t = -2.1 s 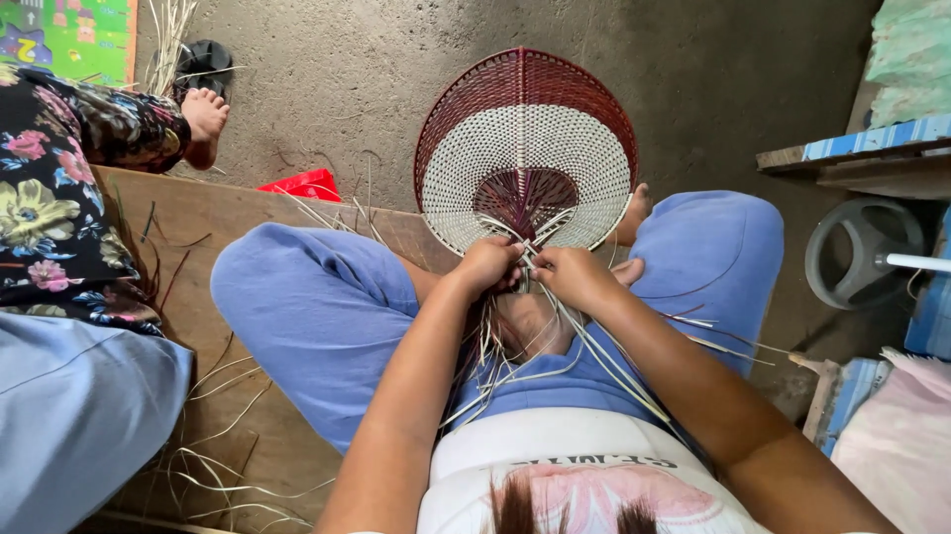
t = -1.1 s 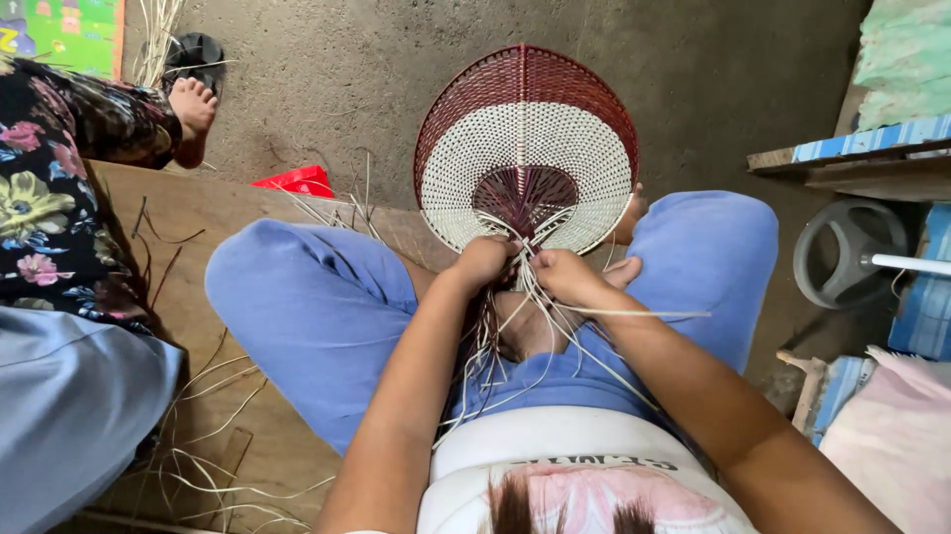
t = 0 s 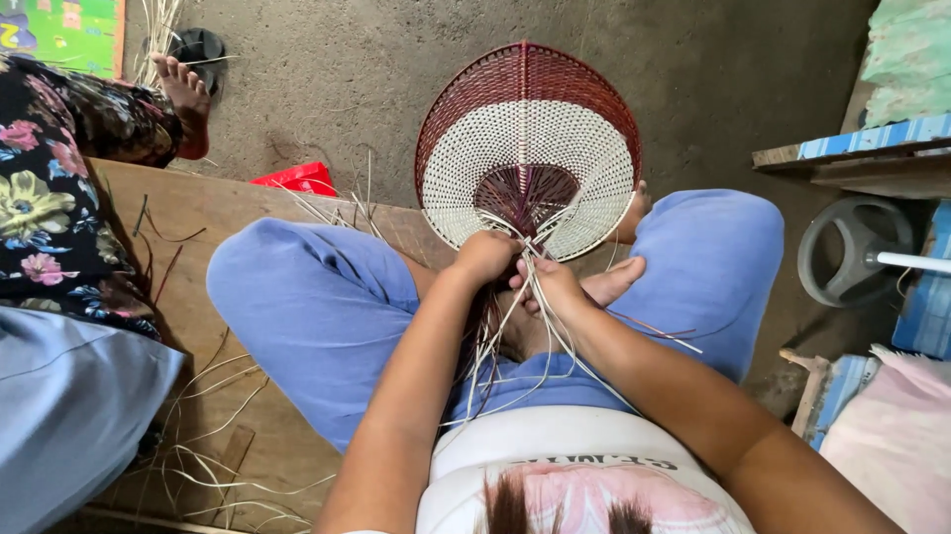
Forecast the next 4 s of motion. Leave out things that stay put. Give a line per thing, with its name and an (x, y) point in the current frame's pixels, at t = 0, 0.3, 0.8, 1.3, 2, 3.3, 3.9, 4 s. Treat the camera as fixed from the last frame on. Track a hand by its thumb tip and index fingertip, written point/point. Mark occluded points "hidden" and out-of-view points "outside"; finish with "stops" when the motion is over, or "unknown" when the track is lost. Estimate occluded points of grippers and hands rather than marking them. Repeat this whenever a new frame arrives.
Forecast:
right hand: (517, 259)/(518, 268) (516, 260)/(516, 267) (514, 265)/(514, 270) (550, 253)/(545, 246) (530, 267)/(524, 251) (540, 251)/(530, 243) stops

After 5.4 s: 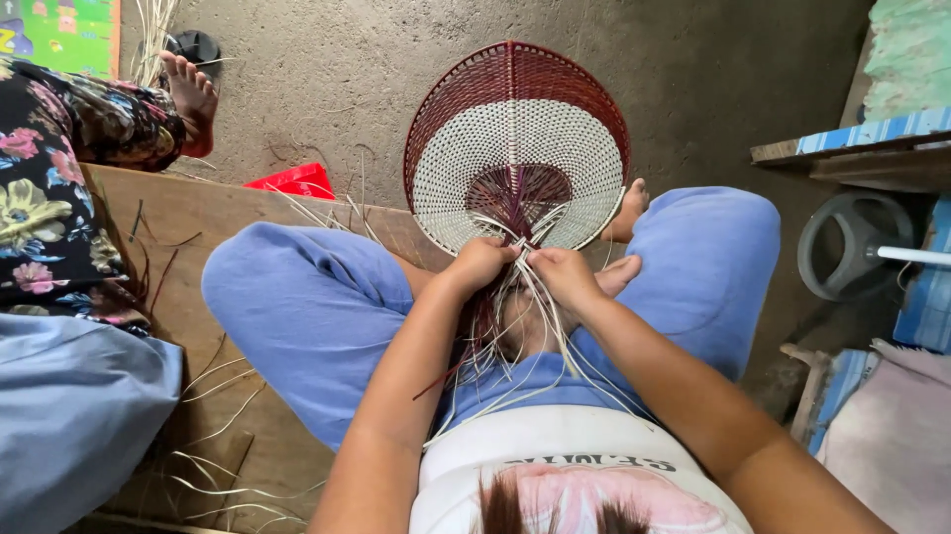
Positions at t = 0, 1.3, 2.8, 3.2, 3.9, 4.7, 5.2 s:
right hand: (525, 255)/(523, 256) (517, 272)/(524, 260) (543, 278)/(535, 259) (532, 256)/(535, 253) (535, 256)/(538, 257) (504, 228)/(502, 225) (518, 235)/(526, 233)

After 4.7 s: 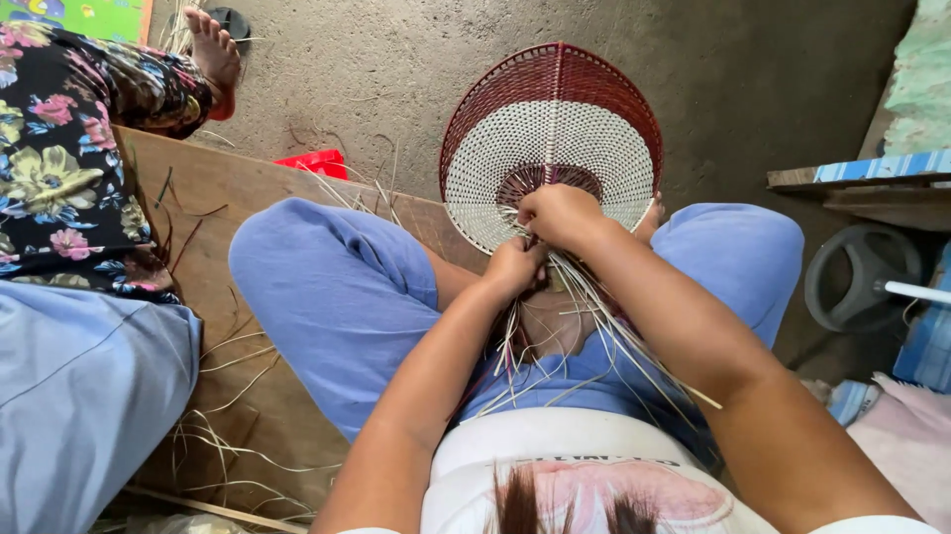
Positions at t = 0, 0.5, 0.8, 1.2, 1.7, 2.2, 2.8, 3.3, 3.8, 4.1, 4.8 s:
left hand: (545, 249)/(546, 272) (545, 247)/(546, 256) stops
right hand: (530, 228)/(528, 225) (544, 236)/(552, 234) (546, 234)/(555, 230) (554, 272)/(568, 265) (561, 266)/(565, 267) (562, 263)/(567, 270) (580, 237)/(584, 237) (566, 258)/(579, 238) (561, 270)/(570, 279) (545, 228)/(539, 242) (541, 175)/(524, 178)

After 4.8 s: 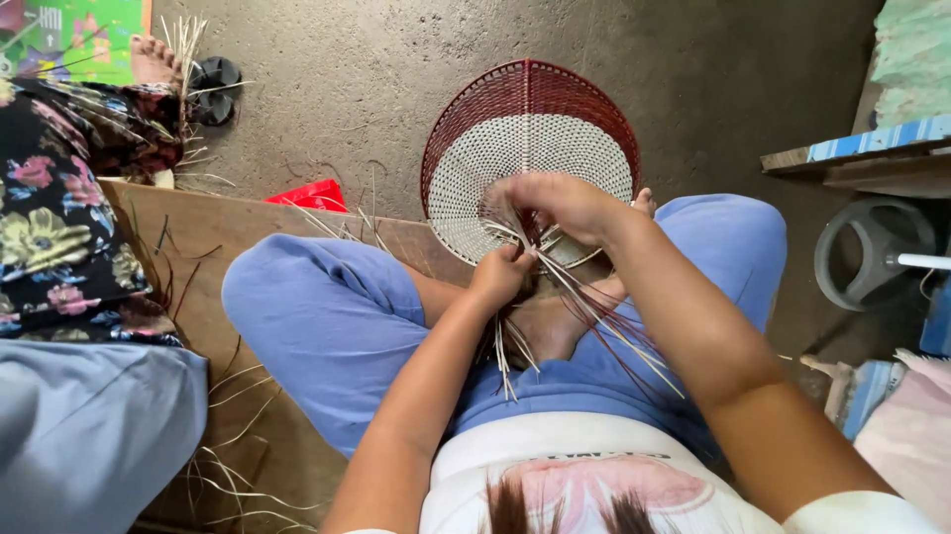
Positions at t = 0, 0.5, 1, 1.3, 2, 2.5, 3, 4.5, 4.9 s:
right hand: (506, 188)/(492, 192) (544, 258)/(550, 252) (559, 258)/(558, 258) (546, 253)/(542, 251) (546, 262)/(548, 263) (551, 269)/(554, 269) (570, 282)/(569, 291) (538, 258)/(552, 240) (534, 273)/(542, 268)

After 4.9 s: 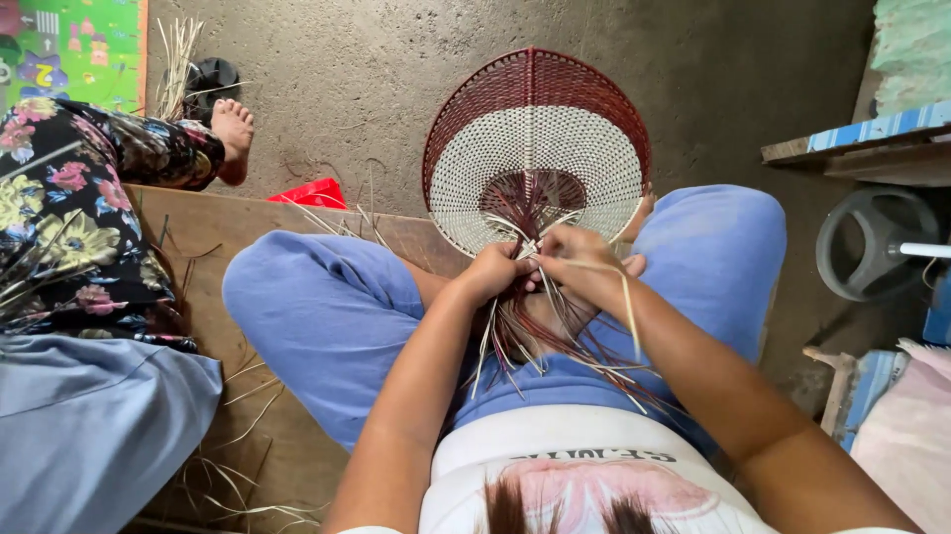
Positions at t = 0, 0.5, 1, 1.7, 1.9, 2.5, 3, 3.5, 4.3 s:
left hand: (538, 264)/(538, 263) (539, 263)/(536, 266) (537, 263)/(534, 265) (539, 263)/(535, 263) (539, 262)/(536, 262) (535, 252)/(528, 267) (528, 255)/(523, 259) (532, 251)/(523, 254) (516, 228)/(505, 258)
right hand: (537, 265)/(545, 261) (549, 299)/(544, 285) (556, 258)/(550, 255) (541, 268)/(551, 246) (547, 265)/(554, 246) (536, 262)/(539, 257) (536, 259)/(539, 257) stops

